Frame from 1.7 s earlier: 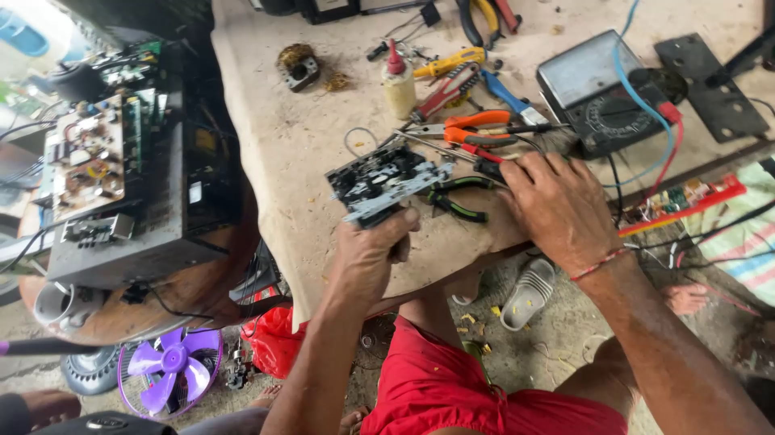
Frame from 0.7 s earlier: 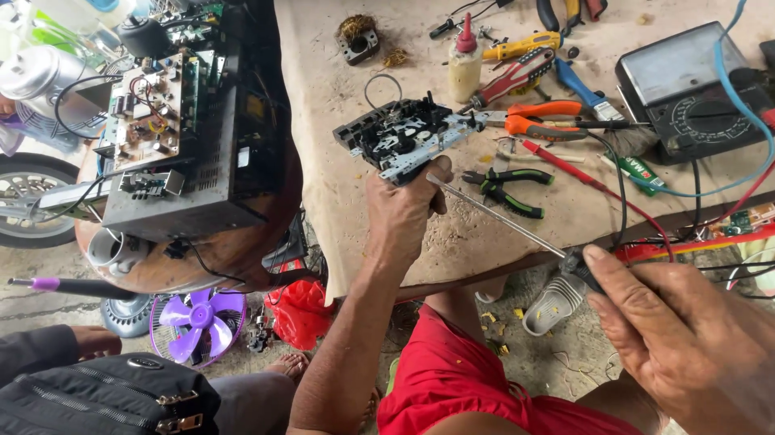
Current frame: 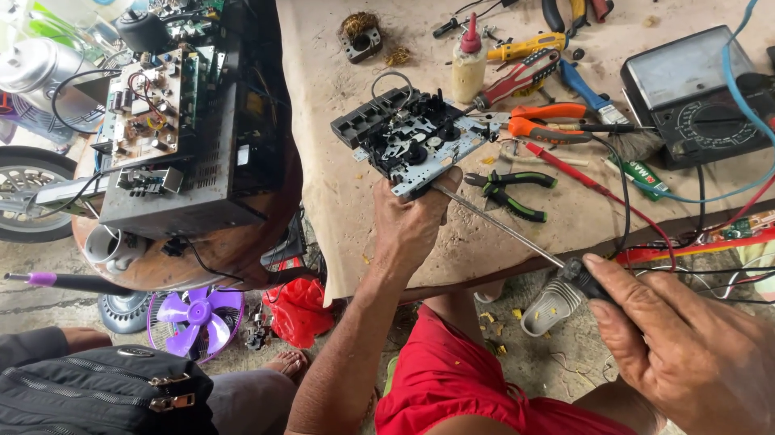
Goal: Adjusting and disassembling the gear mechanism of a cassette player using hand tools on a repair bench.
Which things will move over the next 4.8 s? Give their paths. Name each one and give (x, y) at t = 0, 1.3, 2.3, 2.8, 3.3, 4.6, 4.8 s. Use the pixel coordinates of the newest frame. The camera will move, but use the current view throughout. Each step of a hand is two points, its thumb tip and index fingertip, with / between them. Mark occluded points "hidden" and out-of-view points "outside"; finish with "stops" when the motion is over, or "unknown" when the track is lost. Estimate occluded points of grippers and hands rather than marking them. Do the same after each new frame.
cassette player mechanism: (409, 140) (421, 158) (432, 170) (433, 176) (439, 169) (409, 162) (417, 159)
long black-handled screwdriver: (559, 263) (518, 262) (528, 256) (547, 240) (539, 248) (573, 320) (578, 322)
left hand: (457, 169)/(445, 176) (457, 195)/(455, 190) (459, 211)/(455, 215) (463, 214)/(464, 209) (464, 210)/(459, 221) (405, 224)/(416, 216) (459, 217)/(441, 231)
right hand: (596, 301)/(594, 253) (535, 308)/(535, 257) (536, 292)/(538, 262) (571, 280)/(562, 225) (556, 296)/(560, 247) (592, 353)/(584, 302) (596, 357)/(588, 308)

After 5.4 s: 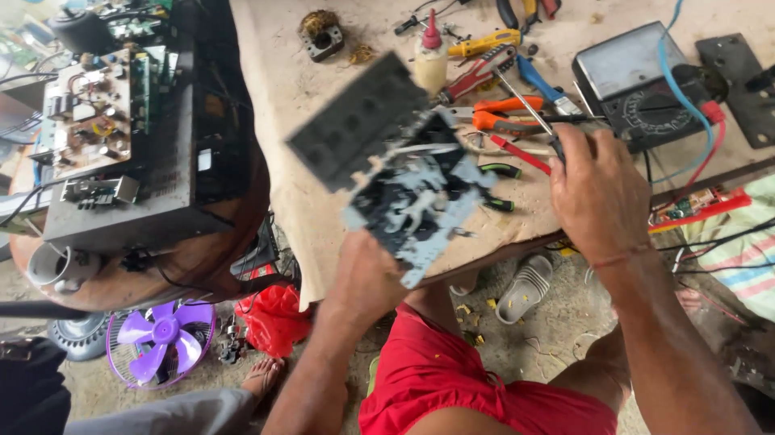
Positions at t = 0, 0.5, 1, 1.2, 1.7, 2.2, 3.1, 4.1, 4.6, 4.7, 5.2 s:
cassette player mechanism: (400, 175) (409, 173) (417, 179) (422, 184) (425, 175) (425, 170) (421, 159) (428, 155) (433, 157) (437, 151) (437, 145)
left hand: (422, 245)/(418, 235) (477, 245)/(457, 269) (473, 246)/(485, 233) (476, 243)/(474, 254) (460, 240)/(458, 196) (463, 236)/(445, 199) (490, 224)/(452, 203) (479, 198)/(458, 205) (482, 226)/(465, 186) (479, 223)/(465, 183) (482, 222)/(462, 175)
right hand: (554, 168)/(560, 135) (470, 265)/(482, 215) (477, 250)/(474, 226) (480, 244)/(474, 227) (485, 207)/(479, 198) (471, 203)/(474, 192) (473, 182)/(472, 180) (481, 171)/(485, 177) (487, 160)/(488, 169) (492, 154)/(492, 161) (492, 152)/(495, 159)

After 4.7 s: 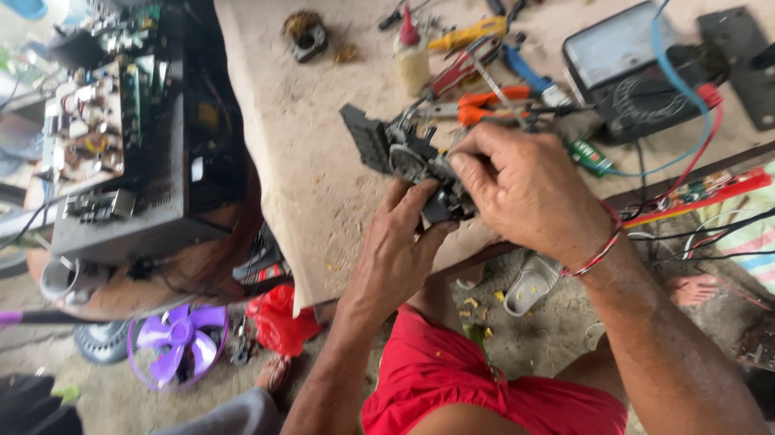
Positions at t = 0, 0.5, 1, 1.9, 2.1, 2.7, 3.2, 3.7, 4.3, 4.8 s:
cassette player mechanism: (406, 155) (406, 148) (403, 136) (407, 145) (410, 144) (412, 147) (407, 153) (408, 147) (390, 168) (390, 172)
green and black cutting pliers: hidden hidden hidden hidden hidden hidden (484, 185) (509, 226) (494, 201) (477, 185)
left hand: (454, 225)/(438, 185) (459, 224)/(436, 177) (440, 233)/(422, 180) (459, 201)/(438, 196) (456, 202)/(439, 189) (453, 204)/(431, 186) (440, 203)/(428, 194) (454, 212)/(432, 192) (432, 229)/(417, 224) (401, 240)/(392, 226)
right hand: (458, 156)/(460, 164) (458, 154)/(463, 161) (436, 173)/(432, 160) (459, 156)/(447, 155) (463, 148)/(451, 146) (477, 186)/(476, 153) (470, 219)/(491, 163) (532, 232)/(499, 225) (491, 224)/(501, 180) (494, 219)/(508, 184)

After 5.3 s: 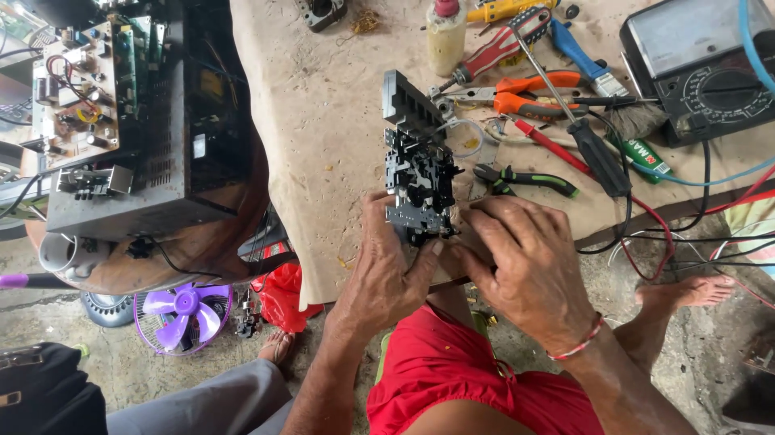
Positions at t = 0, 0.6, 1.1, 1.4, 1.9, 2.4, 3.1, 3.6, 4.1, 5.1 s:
cassette player mechanism: (418, 163) (411, 170) (423, 166) (422, 135) (501, 174) (512, 177) (519, 177) (517, 175) (518, 180) (532, 192)
green and black cutting pliers: (518, 182) (518, 182) (511, 190) (555, 237) (530, 264) (567, 317) (564, 263) (547, 260) (536, 262) (531, 269)
left hand: (431, 238)/(405, 198) (422, 241)/(406, 226) (455, 245)/(426, 213) (465, 238)/(437, 186) (476, 252)/(466, 206) (485, 252)/(470, 225) (487, 259)/(474, 219) (489, 256)/(479, 223) (496, 256)/(481, 224) (491, 266)/(486, 231)
right hand: (454, 244)/(464, 209) (516, 247)/(524, 225) (512, 211)/(530, 168) (550, 259)/(544, 246) (525, 281)/(549, 298) (561, 344)/(561, 285) (551, 280)/(614, 314) (533, 286)/(562, 302) (521, 278)/(538, 288) (502, 278)/(502, 308)

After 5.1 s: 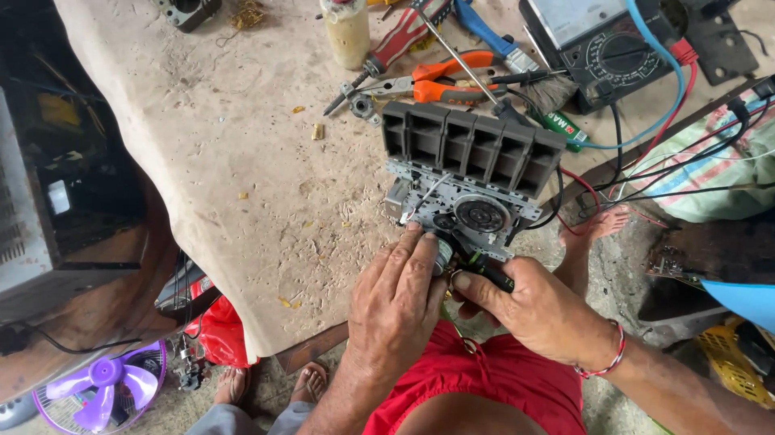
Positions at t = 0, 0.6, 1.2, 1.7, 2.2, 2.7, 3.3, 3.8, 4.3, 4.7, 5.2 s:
cassette player mechanism: (467, 187) (473, 186) (447, 194) (464, 205) (478, 202) (477, 180) (374, 217) (459, 249) (492, 215) (563, 225) (600, 260)
green and black cutting pliers: (482, 265) (483, 269) (489, 264) (486, 286) (484, 288) (481, 289) (434, 191) hidden hidden hidden (449, 203)
left hand: (443, 271)/(431, 237) (444, 272)/(429, 241) (443, 277)/(427, 246) (452, 289)/(437, 255) (454, 289)/(436, 251) (449, 285)/(434, 246) (338, 326)/(345, 263) (377, 296)/(418, 247) (407, 230)/(427, 204) (496, 328)/(488, 215) (601, 354)/(586, 254)
right hand: (456, 279)/(461, 307) (461, 294)/(487, 305) (474, 294)/(460, 286) (461, 323)/(450, 319) (465, 318)/(486, 319) (475, 329)/(455, 335) (423, 219)/(441, 156) (595, 241)/(479, 94) (549, 177)/(540, 124) (616, 196)/(618, 134) (663, 204)/(620, 151)

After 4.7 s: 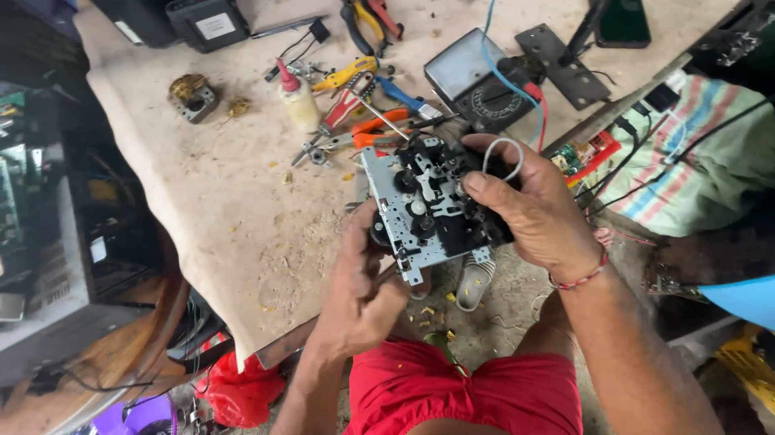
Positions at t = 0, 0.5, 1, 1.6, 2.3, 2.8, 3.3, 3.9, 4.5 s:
cassette player mechanism: (434, 203) (452, 218) (453, 222) (455, 224) (452, 267) (500, 277) (510, 273) (516, 285) (515, 276)
left hand: (396, 278)/(381, 202) (440, 268)/(417, 204) (452, 270)/(421, 215) (446, 276)/(421, 212) (433, 285)/(414, 246) (472, 306)/(468, 269) (477, 306)/(486, 252) (492, 301)/(486, 249) (487, 301)/(492, 255)
right hand: (463, 179)/(465, 143) (491, 180)/(472, 154) (484, 199)/(462, 192) (484, 204)/(460, 211) (499, 253)/(512, 185) (552, 249)/(536, 199) (520, 274)/(521, 226) (548, 238)/(519, 235) (751, 399)/(617, 205)

